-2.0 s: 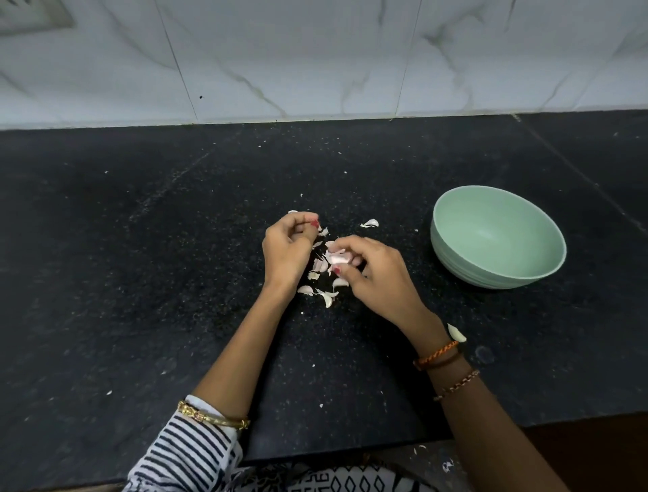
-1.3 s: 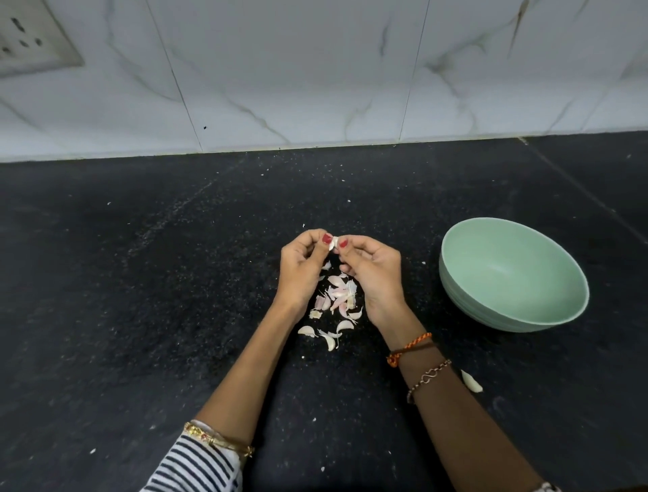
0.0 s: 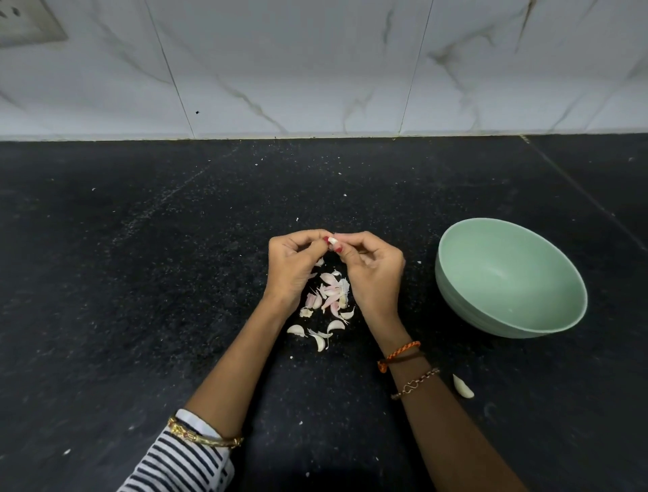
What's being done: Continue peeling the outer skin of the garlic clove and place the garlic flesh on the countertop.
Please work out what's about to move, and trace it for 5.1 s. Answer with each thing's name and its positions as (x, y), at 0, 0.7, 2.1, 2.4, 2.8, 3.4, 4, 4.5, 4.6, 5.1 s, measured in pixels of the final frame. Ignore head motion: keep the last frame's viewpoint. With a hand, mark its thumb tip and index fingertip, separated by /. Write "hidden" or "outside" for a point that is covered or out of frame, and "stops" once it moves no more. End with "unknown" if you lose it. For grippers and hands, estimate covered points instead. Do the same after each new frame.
garlic clove: (332, 240) (336, 246) (336, 245) (339, 244) (340, 245) (339, 252) (351, 236) (345, 238) (342, 238) (335, 243)
left hand: (331, 241)/(339, 239) (331, 247)/(336, 244) (337, 242)/(341, 232) (336, 239)/(336, 225) (335, 239)/(337, 227) (336, 245)/(340, 236) (331, 236)/(339, 230) (334, 239)/(342, 235) (333, 239)/(341, 234) (332, 246)/(339, 241)
right hand: (334, 241)/(333, 235) (342, 240)/(338, 242) (340, 240)/(336, 241) (340, 237)/(336, 240) (338, 240)/(332, 237) (337, 248)/(333, 247) (351, 233)/(346, 231) (346, 240)/(344, 230) (342, 240)/(342, 231) (339, 244)/(338, 233)

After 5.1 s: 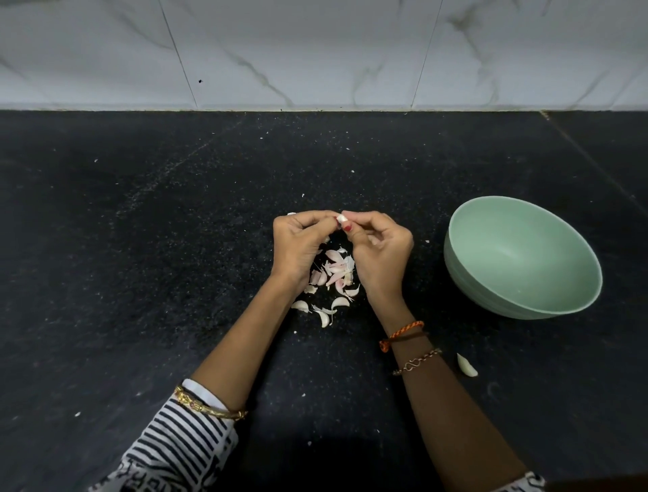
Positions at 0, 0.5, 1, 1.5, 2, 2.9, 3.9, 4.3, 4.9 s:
garlic clove: (341, 219) (347, 217) (347, 220) (347, 221) (354, 215) (347, 221) (343, 220) (342, 226) (349, 214)
left hand: (338, 223)/(345, 217) (340, 221)/(345, 212) (342, 223)/(339, 213) (340, 225)/(337, 217) (320, 211)/(330, 206) (340, 227)/(347, 225) (342, 223)/(336, 210) (336, 229)/(322, 210) (320, 219)/(328, 211)

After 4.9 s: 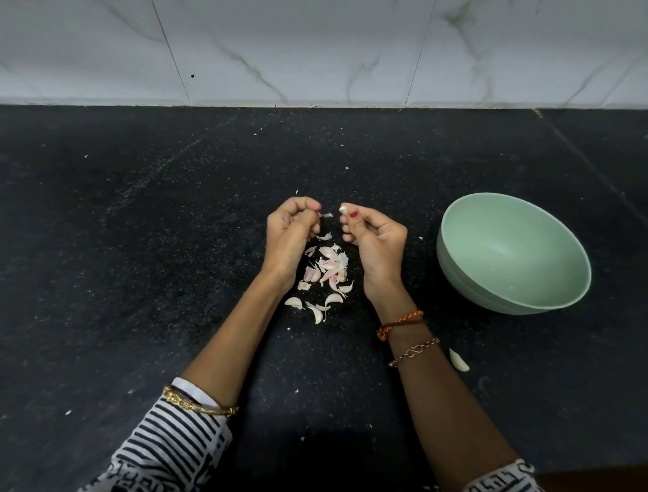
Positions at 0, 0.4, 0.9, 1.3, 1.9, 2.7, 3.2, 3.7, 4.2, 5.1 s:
garlic clove: (343, 210) (342, 216) (340, 218) (339, 221) (338, 218) (339, 224) (340, 217) (344, 211) (341, 212) (362, 201)
left hand: (314, 216)/(322, 207) (335, 218)/(342, 218) (334, 224)/(339, 224) (331, 230)/(341, 221) (331, 217)/(336, 207) (339, 219)/(343, 218) (335, 214)/(341, 215) (314, 200)/(316, 231) (336, 215)/(341, 213) (312, 207)/(311, 231)
right hand: (347, 213)/(342, 206) (343, 217)/(344, 209) (342, 219)/(344, 204) (341, 222)/(342, 214) (344, 216)/(337, 213) (344, 212)/(342, 213) (349, 208)/(345, 207) (345, 212)/(343, 197) (341, 214)/(343, 197) (355, 205)/(353, 191)

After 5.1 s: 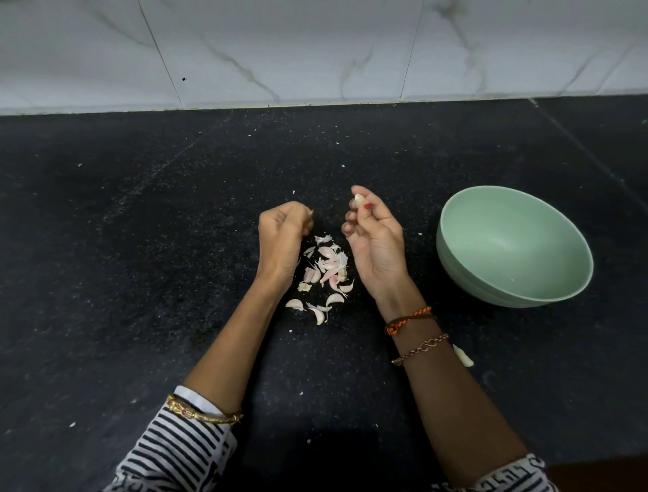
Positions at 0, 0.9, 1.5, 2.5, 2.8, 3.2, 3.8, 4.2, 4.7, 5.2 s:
garlic clove: (359, 200) (328, 216) (330, 218) (341, 218) (339, 216) (333, 215) (338, 208) (330, 211) (330, 217) (330, 220)
left hand: (309, 208)/(308, 231) (327, 205)/(332, 217) (328, 206)/(331, 227) (334, 202)/(333, 219) (333, 201)/(332, 235) (330, 201)/(342, 233) (315, 218)/(323, 193) (325, 209)/(327, 199) (325, 211)/(327, 205) (323, 210)/(329, 206)
right hand: (352, 203)/(350, 190) (334, 214)/(332, 209) (334, 210)/(339, 220) (343, 202)/(347, 226) (340, 201)/(319, 222) (343, 203)/(339, 229) (339, 209)/(338, 196) (338, 213)/(335, 203) (336, 217)/(333, 214) (337, 218)/(332, 217)

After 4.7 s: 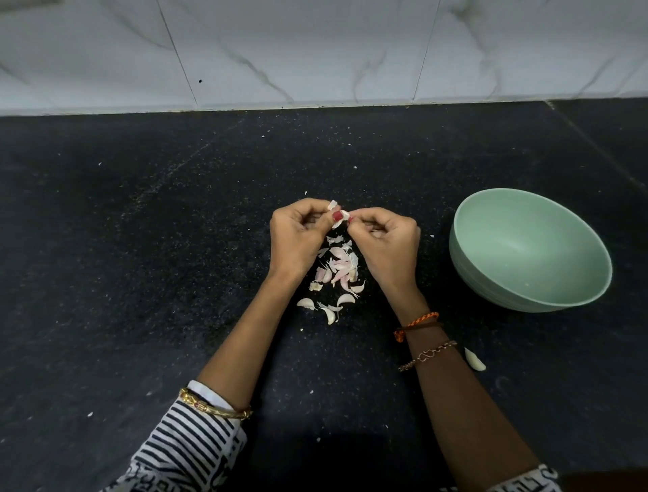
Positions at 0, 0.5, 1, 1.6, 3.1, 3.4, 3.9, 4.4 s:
left hand: (337, 211)/(339, 206) (336, 210)/(342, 206) (337, 211)/(340, 216) (336, 212)/(344, 210) (331, 212)/(335, 206) (335, 216)/(337, 208) (344, 218)/(348, 221) (341, 228)/(351, 229)
right hand: (348, 217)/(345, 214) (349, 219)/(344, 218) (354, 223)/(351, 230) (350, 217)/(344, 212) (346, 221)/(347, 197) (348, 215)/(346, 206) stops

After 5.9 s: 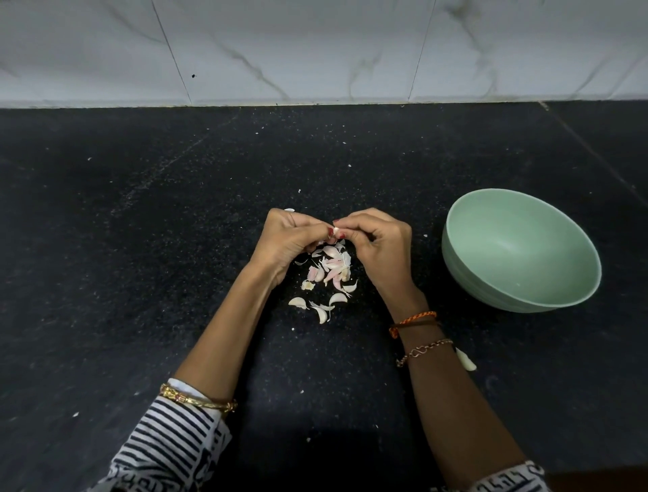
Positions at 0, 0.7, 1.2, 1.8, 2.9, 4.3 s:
garlic clove: (336, 231) (349, 209) (338, 219) (339, 225) (343, 215) (361, 209)
left hand: (334, 232)/(337, 234) (310, 209)/(305, 232) (337, 211)/(339, 211) (344, 211)/(342, 223) (338, 214)/(345, 207) (322, 211)/(319, 235)
right hand: (339, 224)/(336, 220) (349, 207)/(342, 195) (337, 218)/(338, 216) (337, 220)/(340, 217) (343, 213)/(341, 205) (358, 209)/(356, 192)

